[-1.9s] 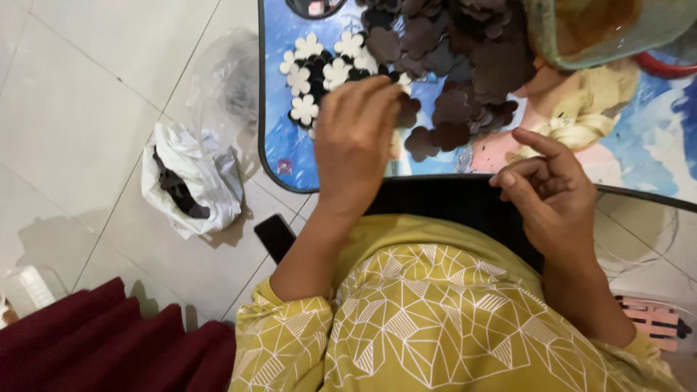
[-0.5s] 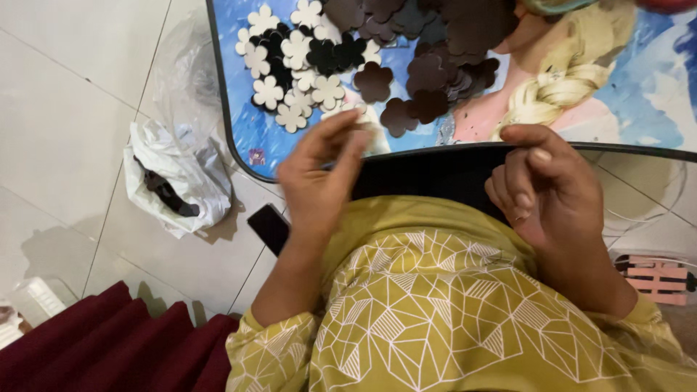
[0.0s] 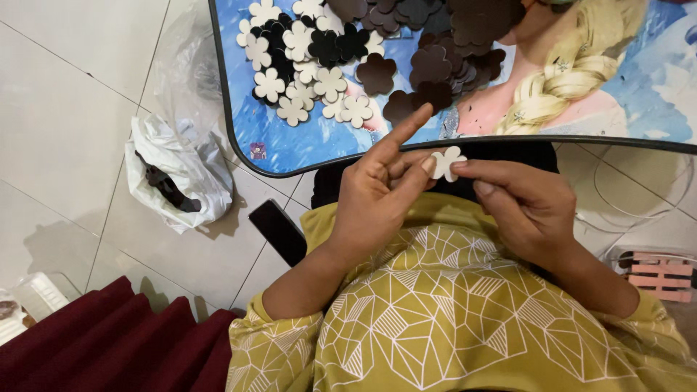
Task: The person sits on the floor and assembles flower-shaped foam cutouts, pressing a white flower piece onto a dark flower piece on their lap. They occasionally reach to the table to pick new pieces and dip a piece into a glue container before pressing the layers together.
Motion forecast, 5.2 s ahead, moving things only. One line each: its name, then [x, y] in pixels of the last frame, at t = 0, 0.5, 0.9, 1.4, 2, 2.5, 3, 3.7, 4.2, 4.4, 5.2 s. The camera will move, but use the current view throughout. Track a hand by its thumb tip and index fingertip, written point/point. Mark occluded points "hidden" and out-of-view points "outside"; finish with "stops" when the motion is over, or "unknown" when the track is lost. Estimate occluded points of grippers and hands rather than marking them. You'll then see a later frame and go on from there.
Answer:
small white flower cutout with black back: [448, 163] [444, 158] [438, 155] [445, 154] [469, 155] [475, 151] [467, 168] [456, 171] [455, 169] [456, 166] [445, 159]
dark brown flower cutout: [433, 96] [433, 96] [433, 96] [433, 96] [433, 96] [440, 95] [451, 157] [452, 166] [452, 165] [454, 164] [445, 156]
left hand: [430, 166]/[424, 110] [426, 162]/[410, 100] [422, 160]/[403, 99] [424, 152]/[407, 93] [427, 123]/[418, 98] [423, 120]/[413, 119] [432, 155]/[432, 136] [436, 157]/[445, 136] [441, 155]/[445, 133] [448, 168]/[444, 130] [435, 158]/[426, 115]
right hand: [487, 182]/[469, 168] [463, 175]/[448, 158] [465, 177]/[447, 149] [526, 146]/[534, 124] [489, 160]/[522, 122] [498, 148]/[529, 94] [486, 166]/[504, 101] [475, 170]/[486, 101] [473, 169]/[485, 102] [472, 167]/[483, 99] [475, 159]/[486, 98]

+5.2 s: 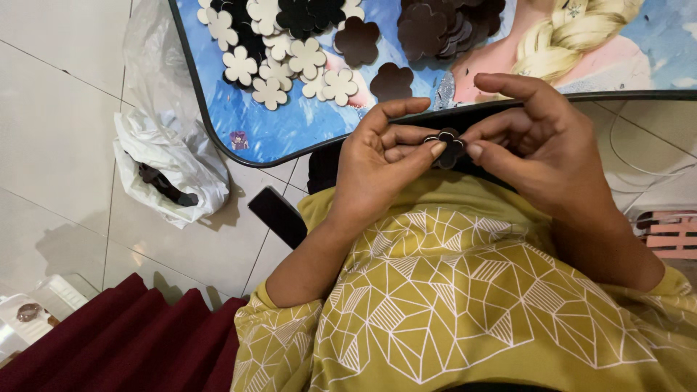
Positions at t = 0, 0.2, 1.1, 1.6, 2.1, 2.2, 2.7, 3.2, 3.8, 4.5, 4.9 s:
small white flower cutout with black back: [444, 149] [445, 150] [453, 145] [452, 144] [450, 146] [449, 146] [452, 148] [444, 148] [461, 145] hidden hidden
dark brown flower cutout: [444, 149] [445, 150] [452, 147] [452, 145] [450, 147] [449, 147] [452, 148] [444, 149] [460, 147] hidden hidden
left hand: [434, 149]/[422, 104] [434, 151]/[421, 105] [436, 144]/[430, 105] [442, 160]/[428, 107] [439, 160]/[425, 101] [437, 160]/[424, 101] [425, 144]/[422, 97] [440, 154]/[424, 99] [459, 156]/[448, 92] outside [359, 45]/outside
right hand: [476, 148]/[485, 82] [475, 148]/[483, 84] [469, 150]/[482, 83] [472, 147]/[486, 82] [468, 149]/[482, 83] [468, 149]/[482, 83] [470, 149]/[484, 80] [487, 133]/[490, 72] [478, 141]/[503, 55] [505, 118]/[523, 51] outside

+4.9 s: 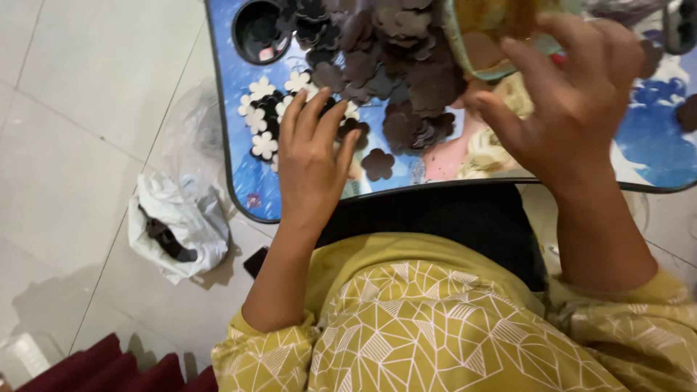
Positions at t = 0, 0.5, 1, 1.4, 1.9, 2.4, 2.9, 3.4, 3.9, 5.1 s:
small white flower cutout with black back: [337, 161] [337, 161] [337, 161] [337, 161] [337, 161] [327, 155] [389, 189] [403, 197] [402, 200] [423, 198]
dark brown flower cutout: [355, 133] [355, 133] [356, 126] [371, 146] [386, 161] stops
left hand: [353, 134]/[342, 105] [356, 135]/[345, 115] [348, 125]/[343, 116] [359, 147]/[354, 136] [386, 164]/[383, 146] [328, 169]/[317, 148] [376, 191]/[381, 175] [389, 204]/[385, 160] [388, 206]/[380, 159] [374, 185]/[366, 152]
right hand: [483, 107]/[520, 54] [455, 86]/[503, 25] [450, 79]/[510, 33] [470, 108]/[523, 54] [468, 121]/[523, 79] [513, 149]/[511, 105] [433, 218]/[412, 208] [426, 219]/[402, 200] [421, 219]/[402, 203] [440, 201]/[460, 170]

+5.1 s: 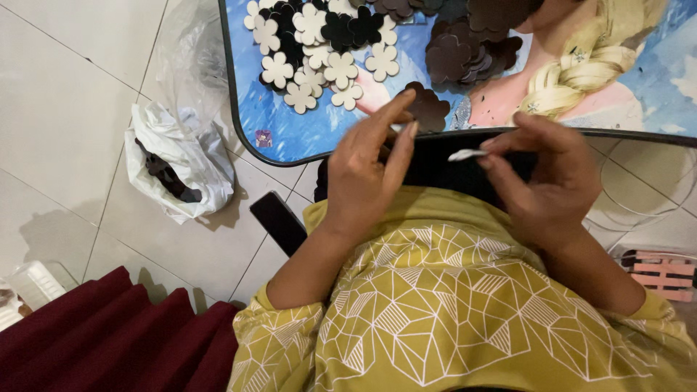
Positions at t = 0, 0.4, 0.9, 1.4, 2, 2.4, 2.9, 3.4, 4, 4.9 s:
small white flower cutout with black back: [467, 155] [477, 141] [479, 167] [465, 170] [463, 171] [460, 169] [458, 168] [453, 164] stops
dark brown flower cutout: [430, 113] [433, 115] [450, 153] [461, 168] [461, 170] [459, 169] [457, 169] stops
left hand: [412, 135]/[407, 91] [423, 122]/[423, 104] [435, 155]/[448, 137] [442, 163]/[465, 137] [442, 163]/[460, 124] [458, 182]/[460, 124] [455, 176]/[456, 124] [450, 165]/[449, 117] [453, 169]/[444, 113] [448, 160]/[439, 110]
right hand: [486, 159]/[521, 121] [499, 147]/[534, 104] [500, 166]/[524, 113] [487, 170]/[501, 111] [482, 172]/[495, 111] [480, 171]/[495, 109] [476, 171]/[492, 110] [483, 165]/[494, 110] [476, 170]/[492, 112] [477, 163]/[493, 109]

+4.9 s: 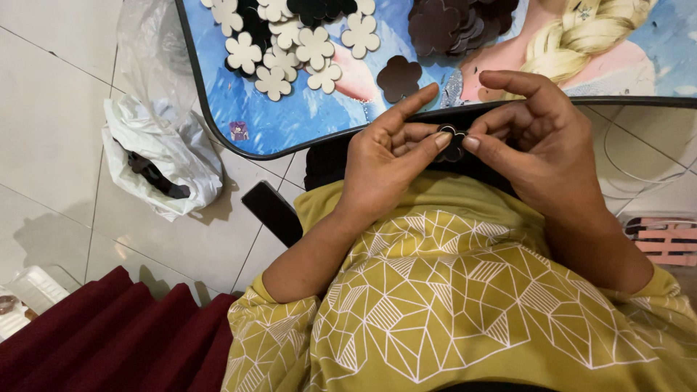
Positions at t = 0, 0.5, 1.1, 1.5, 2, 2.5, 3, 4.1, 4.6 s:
small white flower cutout with black back: [451, 143] [451, 142] [451, 144] [453, 141] [457, 140] [454, 142] [457, 139] outside outside
dark brown flower cutout: [451, 145] [451, 146] [451, 145] [452, 143] [456, 142] [453, 143] [457, 140] outside outside
left hand: [442, 141]/[430, 87] [443, 143]/[432, 87] [442, 146]/[431, 87] [442, 140]/[433, 88] [435, 143]/[429, 90] [449, 158]/[435, 91] [447, 154]/[433, 90] outside [355, 75]/[341, 51]
right hand: [473, 143]/[488, 82] [474, 139]/[490, 78] [482, 132]/[494, 84] [464, 150]/[478, 86] [469, 148]/[482, 87] [470, 148]/[480, 87] [470, 150]/[483, 83] [482, 131]/[473, 89] [542, 94]/[556, 54]

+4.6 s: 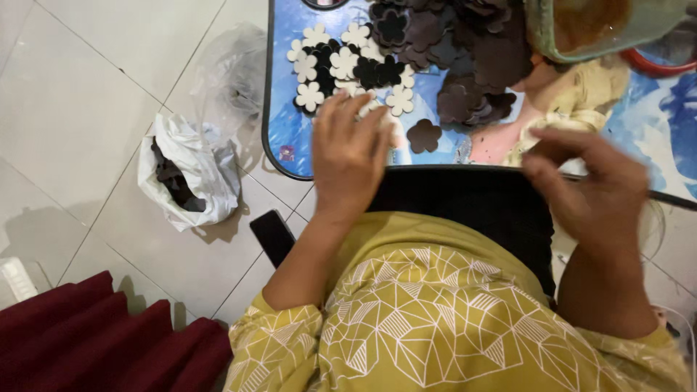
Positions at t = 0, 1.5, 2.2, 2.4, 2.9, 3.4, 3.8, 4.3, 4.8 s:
small white flower cutout with black back: [400, 100] [400, 100] [400, 100] [400, 100] [460, 148] [465, 166] [465, 168] [462, 168] [465, 180]
left hand: [391, 127]/[384, 108] [386, 136]/[382, 109] [396, 113]/[384, 84] [404, 112]/[400, 89] [443, 148]/[446, 136] [447, 168]/[454, 138] [446, 170]/[452, 137] [445, 167]/[449, 133] [446, 173]/[453, 147]
right hand: [530, 166]/[541, 139] [551, 70]/[624, 27] [596, 131]/[582, 101] [599, 140]/[561, 126] [524, 191]/[507, 169] [481, 192]/[464, 165] [482, 197]/[465, 172] [490, 199]/[477, 178] [481, 176]/[508, 165]

